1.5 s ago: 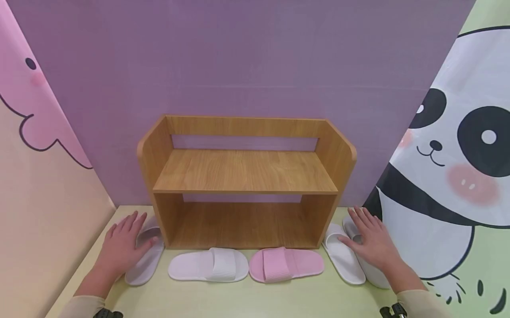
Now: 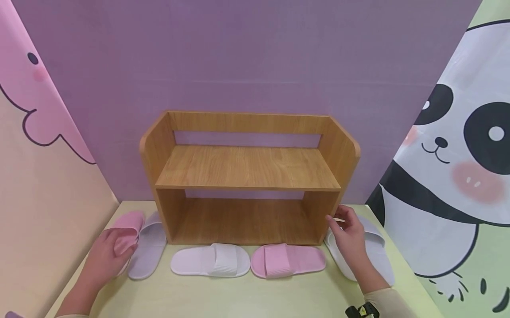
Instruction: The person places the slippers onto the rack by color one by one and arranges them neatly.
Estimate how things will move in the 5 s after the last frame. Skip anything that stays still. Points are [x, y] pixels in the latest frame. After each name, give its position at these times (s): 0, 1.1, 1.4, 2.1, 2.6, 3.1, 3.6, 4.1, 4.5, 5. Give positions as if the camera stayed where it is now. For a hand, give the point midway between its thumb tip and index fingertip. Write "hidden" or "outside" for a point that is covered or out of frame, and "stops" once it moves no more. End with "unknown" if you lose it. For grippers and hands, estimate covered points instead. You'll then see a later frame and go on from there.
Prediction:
pink slipper: [125, 237] [122, 240] [122, 239] [122, 233] [122, 214] [123, 203] [119, 190] [111, 181] [110, 177] [126, 173]
left hand: [150, 236] [135, 245] [134, 247] [130, 241] [131, 227] [134, 219] [135, 208] [130, 202] [130, 200] [142, 196]

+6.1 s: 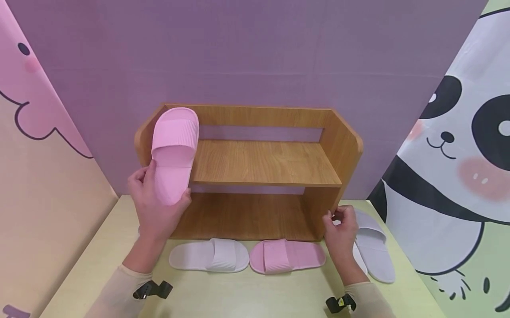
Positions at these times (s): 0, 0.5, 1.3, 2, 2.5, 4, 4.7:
pink slipper: [174, 155] [182, 154] [187, 154] [185, 159] [185, 158] [181, 160] [181, 160]
left hand: [184, 174] [191, 169] [197, 168] [195, 170] [193, 170] [182, 182] [171, 200]

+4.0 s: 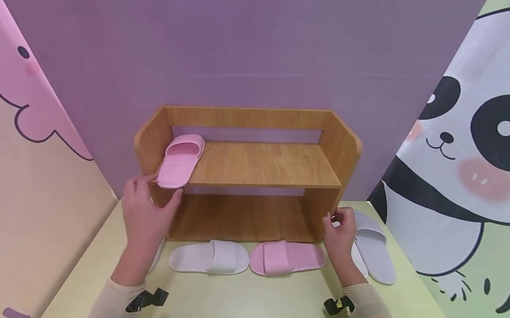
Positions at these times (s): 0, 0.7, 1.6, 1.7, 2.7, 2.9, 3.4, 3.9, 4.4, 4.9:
left hand: [181, 184] [171, 202] [177, 208] stops
right hand: [338, 211] [338, 211] [338, 211] [338, 211] [320, 238] [313, 248] [309, 255] [310, 257] [315, 258] [317, 261]

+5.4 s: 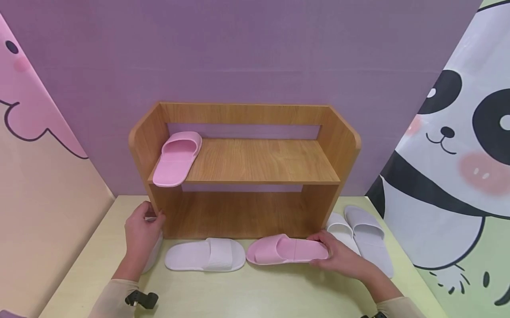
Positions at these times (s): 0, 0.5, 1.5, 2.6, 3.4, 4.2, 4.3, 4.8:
pink slipper: [287, 250] [287, 243] [266, 223] [250, 171] [237, 154] [225, 155] stops
right hand: [317, 249] [316, 243] [302, 231] [281, 186] [260, 164] [243, 173] [242, 174] [239, 178]

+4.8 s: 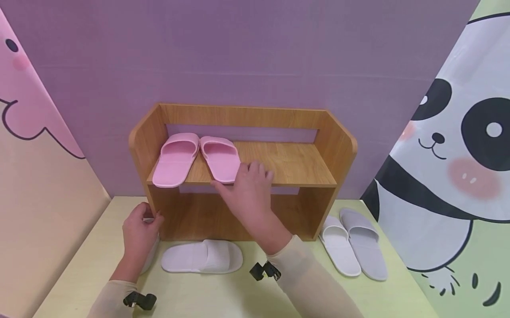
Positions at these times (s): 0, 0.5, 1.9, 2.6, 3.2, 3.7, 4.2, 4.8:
right hand: [237, 179] [233, 182] [225, 182] [227, 184] [260, 211] [288, 228] [315, 237] [339, 242]

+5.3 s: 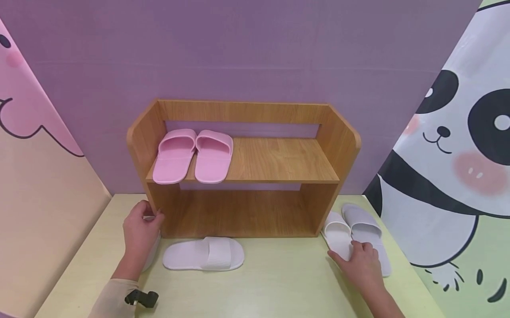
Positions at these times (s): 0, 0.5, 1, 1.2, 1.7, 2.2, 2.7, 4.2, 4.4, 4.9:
white slipper: [339, 240] [339, 241] [337, 240] [337, 239] [338, 235] [345, 224] [349, 216] [369, 194] [371, 192] [374, 193]
right hand: [348, 245] [344, 248] [342, 247] [342, 247] [344, 241] [349, 234] [353, 227] [369, 214] stops

